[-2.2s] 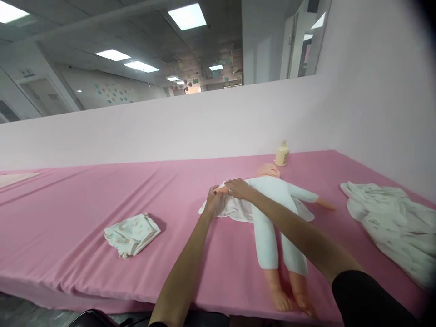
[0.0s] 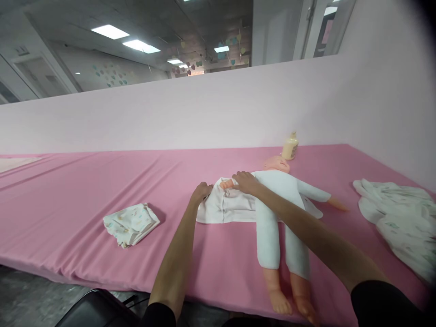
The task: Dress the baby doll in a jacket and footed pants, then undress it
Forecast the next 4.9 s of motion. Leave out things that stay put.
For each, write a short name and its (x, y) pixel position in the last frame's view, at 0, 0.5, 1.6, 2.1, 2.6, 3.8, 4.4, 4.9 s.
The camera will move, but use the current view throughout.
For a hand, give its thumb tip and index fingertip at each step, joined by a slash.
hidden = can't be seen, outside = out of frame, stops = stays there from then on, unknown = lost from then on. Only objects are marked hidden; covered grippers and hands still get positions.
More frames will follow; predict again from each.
baby doll with white cloth body: (278, 190) (279, 191) (278, 198) stops
white patterned baby jacket: (227, 205) hidden hidden (244, 195) (243, 197) (244, 193) (244, 199) (246, 185)
right hand: (234, 187)/(235, 181) (233, 187)/(235, 181) (249, 187)/(247, 176) (255, 182)/(256, 176) (247, 173)/(248, 174) (260, 164)/(258, 160) (261, 168)/(258, 162) (333, 189)/(334, 192)

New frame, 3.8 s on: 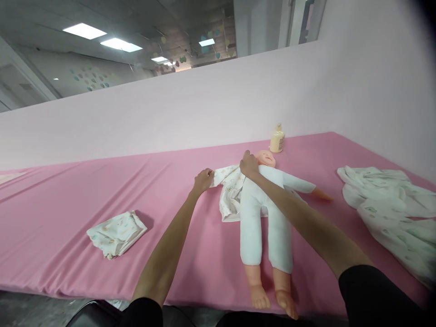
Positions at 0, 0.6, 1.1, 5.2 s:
left hand: (212, 174)/(214, 177) (237, 173)/(237, 173) (290, 174)/(291, 169) (292, 178)/(293, 169)
right hand: (245, 160)/(244, 157) (245, 165)/(243, 159) (317, 179)/(318, 182) unknown

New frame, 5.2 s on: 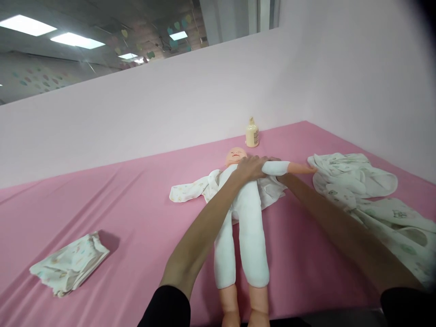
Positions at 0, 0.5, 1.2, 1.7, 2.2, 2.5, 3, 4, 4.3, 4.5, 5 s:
white patterned baby jacket: hidden (214, 190) (211, 195) (218, 201) (219, 203) (217, 203) (219, 207) (219, 200) stops
left hand: (265, 174)/(266, 164) (268, 179)/(267, 165) (230, 223)/(231, 205) (189, 204)/(183, 203) (179, 211)/(182, 212) (191, 209)/(187, 207) (187, 208)/(185, 211) (191, 198)/(196, 194) (189, 194)/(195, 191) (192, 192)/(192, 191) (194, 191)/(198, 187)

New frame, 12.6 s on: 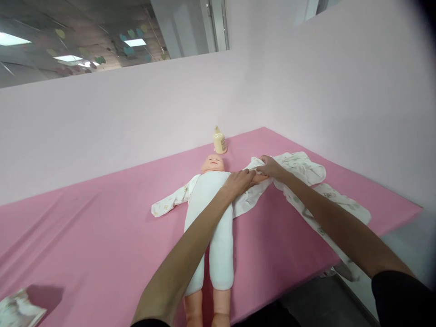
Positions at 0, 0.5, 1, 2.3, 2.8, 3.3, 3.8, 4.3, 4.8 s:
white patterned baby jacket: (249, 196) (250, 194) (250, 195) (249, 192) (248, 192) (243, 189) (230, 193) (230, 192) (227, 206)
left hand: (257, 183)/(252, 179) (255, 180)/(250, 179) (255, 181)/(249, 181) (249, 180)/(244, 177) (240, 177)/(238, 175) (192, 202)/(185, 198) (197, 213)/(196, 210) (178, 214)/(182, 211) (192, 202)/(192, 199)
right hand: (258, 170)/(262, 165) (260, 169)/(262, 167) (263, 170)/(266, 169) (254, 170)/(258, 170) (246, 171)/(246, 172) (249, 185)/(253, 186) (220, 194)/(228, 196) (238, 204)/(246, 209) (225, 190)/(233, 193)

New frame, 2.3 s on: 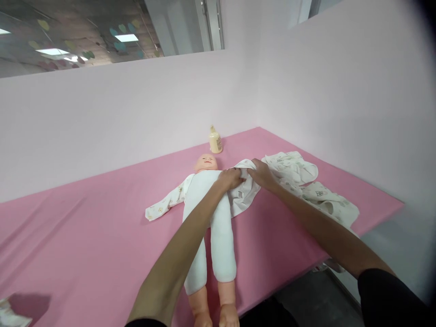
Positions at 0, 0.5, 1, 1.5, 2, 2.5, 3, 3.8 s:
white patterned baby jacket: (244, 191) (243, 191) (238, 188) (226, 193) (226, 192) (222, 205) (225, 199) (210, 198)
left hand: (244, 179)/(239, 176) (235, 177)/(234, 174) (188, 202)/(180, 198) (192, 214)/(191, 210) (173, 214)/(177, 212) (188, 202)/(187, 200) (198, 173)/(198, 174) (202, 187)/(198, 187)
right hand: (249, 169)/(253, 169) (241, 171)/(241, 172) (245, 184)/(248, 185) (215, 194)/(223, 196) (233, 203)/(242, 208) (221, 190)/(228, 193) (216, 173)/(214, 172) (216, 200)/(222, 192)

